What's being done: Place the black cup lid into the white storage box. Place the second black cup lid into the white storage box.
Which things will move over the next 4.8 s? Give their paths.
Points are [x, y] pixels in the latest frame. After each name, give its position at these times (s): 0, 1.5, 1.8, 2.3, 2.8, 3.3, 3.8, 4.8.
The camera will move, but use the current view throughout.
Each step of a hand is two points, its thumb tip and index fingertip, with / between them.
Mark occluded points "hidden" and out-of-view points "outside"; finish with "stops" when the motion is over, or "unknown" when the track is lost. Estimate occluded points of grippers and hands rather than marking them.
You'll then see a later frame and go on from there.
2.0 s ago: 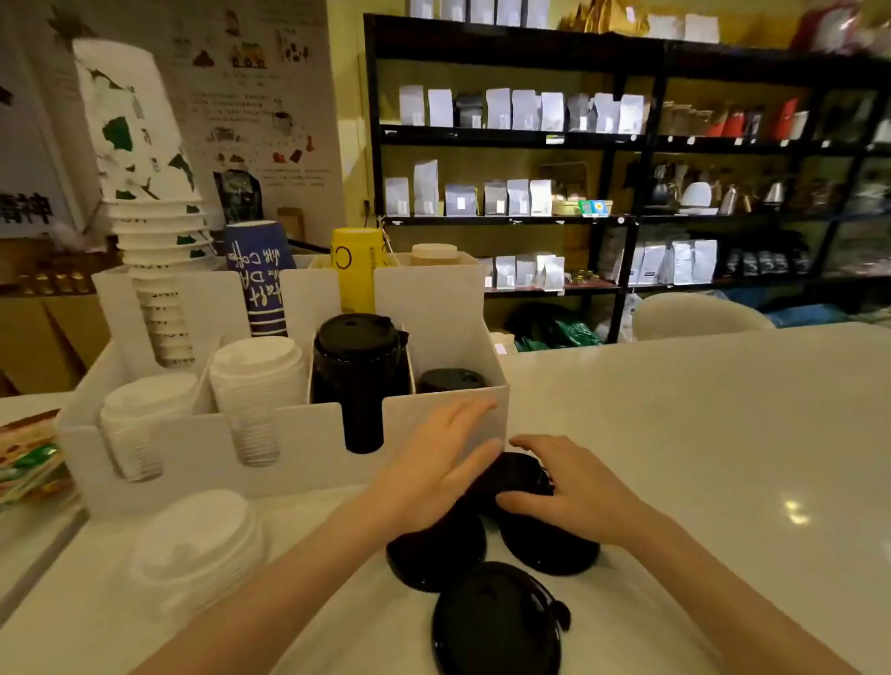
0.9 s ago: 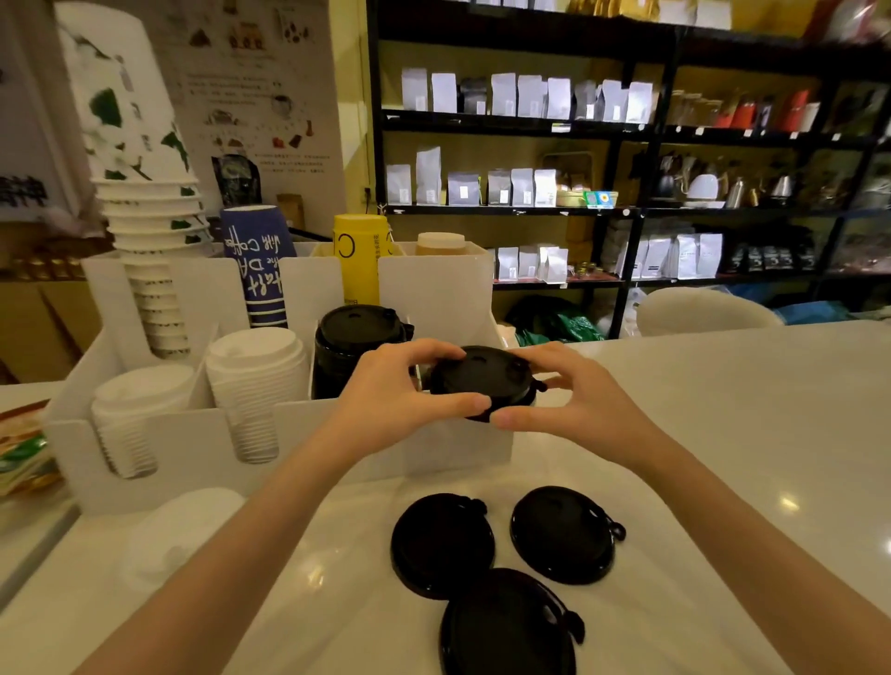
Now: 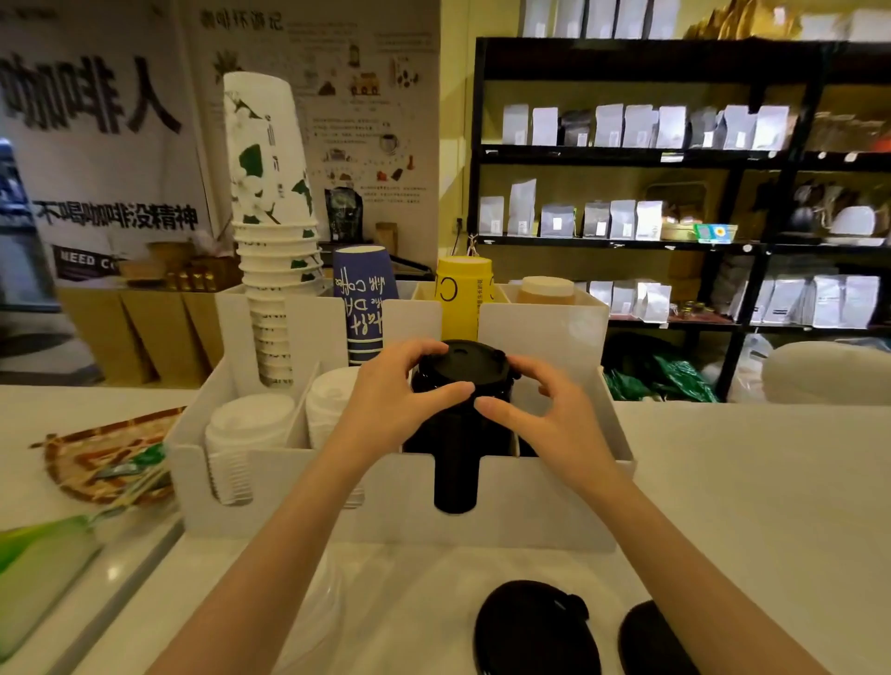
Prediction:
black cup lid: [535, 636] [535, 636] [532, 639] [532, 625] [522, 468] [473, 362] [461, 363] [461, 366]
left hand: [471, 383]/[452, 341] [480, 434]/[456, 371] outside/[547, 581] outside/[535, 586] [534, 510]/[528, 432] [473, 398]/[465, 338] [451, 392]/[446, 351] [477, 394]/[459, 345]
right hand: [479, 397]/[497, 350] [561, 612]/[534, 566] [569, 615]/[537, 572] [591, 634]/[555, 562] [580, 475]/[543, 432] [530, 354]/[509, 329] [518, 354]/[500, 336] [530, 408]/[536, 346]

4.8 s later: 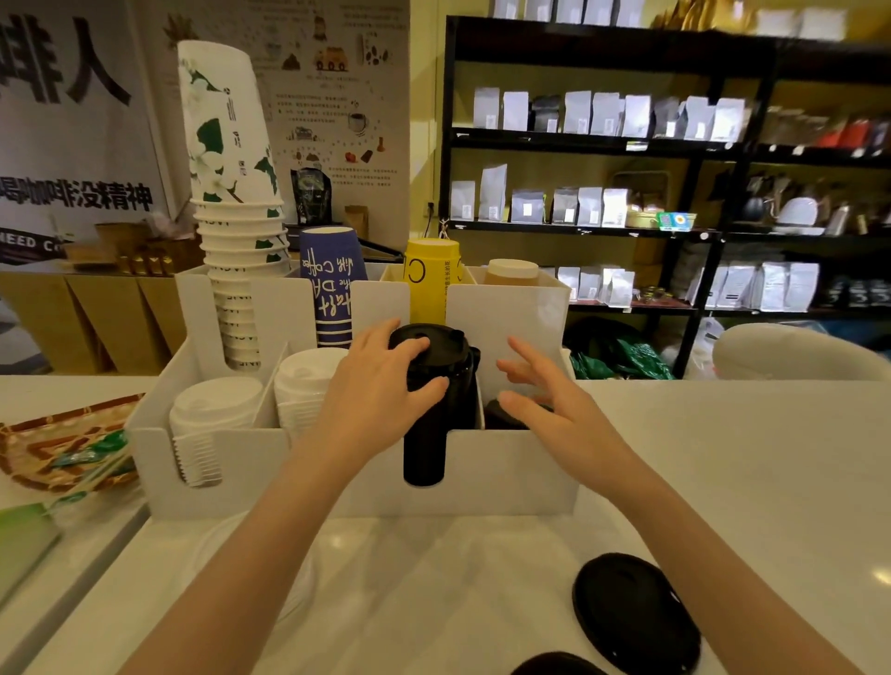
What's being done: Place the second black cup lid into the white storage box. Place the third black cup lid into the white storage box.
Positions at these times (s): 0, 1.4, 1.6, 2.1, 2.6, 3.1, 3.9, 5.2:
black cup lid: [635, 614] [646, 606] [636, 540] [526, 364] [438, 321] [431, 340] stops
black cup lid: [557, 667] [557, 667] [557, 667] [557, 667] [557, 667] [557, 667] [557, 667] outside
left hand: [446, 372]/[428, 325] [644, 652]/[613, 527] [637, 579]/[636, 483] [528, 397]/[510, 313] [429, 343]/[415, 284] [426, 354]/[408, 317] [434, 366]/[406, 319] outside/[578, 661]
right hand: [496, 383]/[502, 325] [659, 624]/[659, 547] [651, 555]/[653, 488] [547, 375]/[550, 326] [494, 318]/[485, 311] [491, 332]/[462, 320] [457, 369]/[464, 324] outside

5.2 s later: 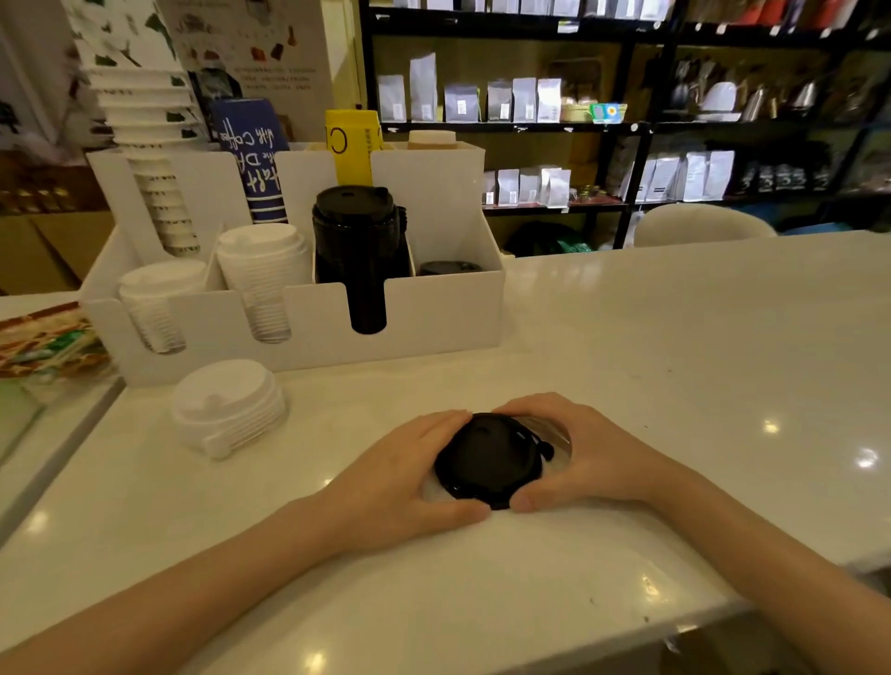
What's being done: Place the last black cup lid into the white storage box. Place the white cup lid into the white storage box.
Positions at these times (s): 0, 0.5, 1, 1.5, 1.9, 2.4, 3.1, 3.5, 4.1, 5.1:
black cup lid: [489, 459] [476, 393] [427, 236] [358, 173] [354, 198] stops
stack of white cup lids: [227, 405] [227, 405] [227, 405] [227, 405] [227, 405] [227, 405] [227, 405] [227, 405] [222, 399] [152, 243]
left hand: [496, 509]/[487, 407] [484, 431]/[477, 344] [430, 251]/[429, 187] [370, 193]/[343, 140] [368, 209]/[344, 169] [363, 224]/[350, 182] [309, 208]/[313, 178] [238, 333]/[187, 265] [248, 435]/[191, 356] [168, 261]/[109, 212]
right hand: [509, 504]/[488, 424] [496, 434]/[478, 356] [441, 263]/[436, 194] [386, 181]/[388, 142] [383, 197]/[378, 168] [384, 208]/[383, 184] [293, 346]/[268, 308] [258, 410]/[240, 360] [253, 406]/[232, 361] [183, 246]/[165, 211]

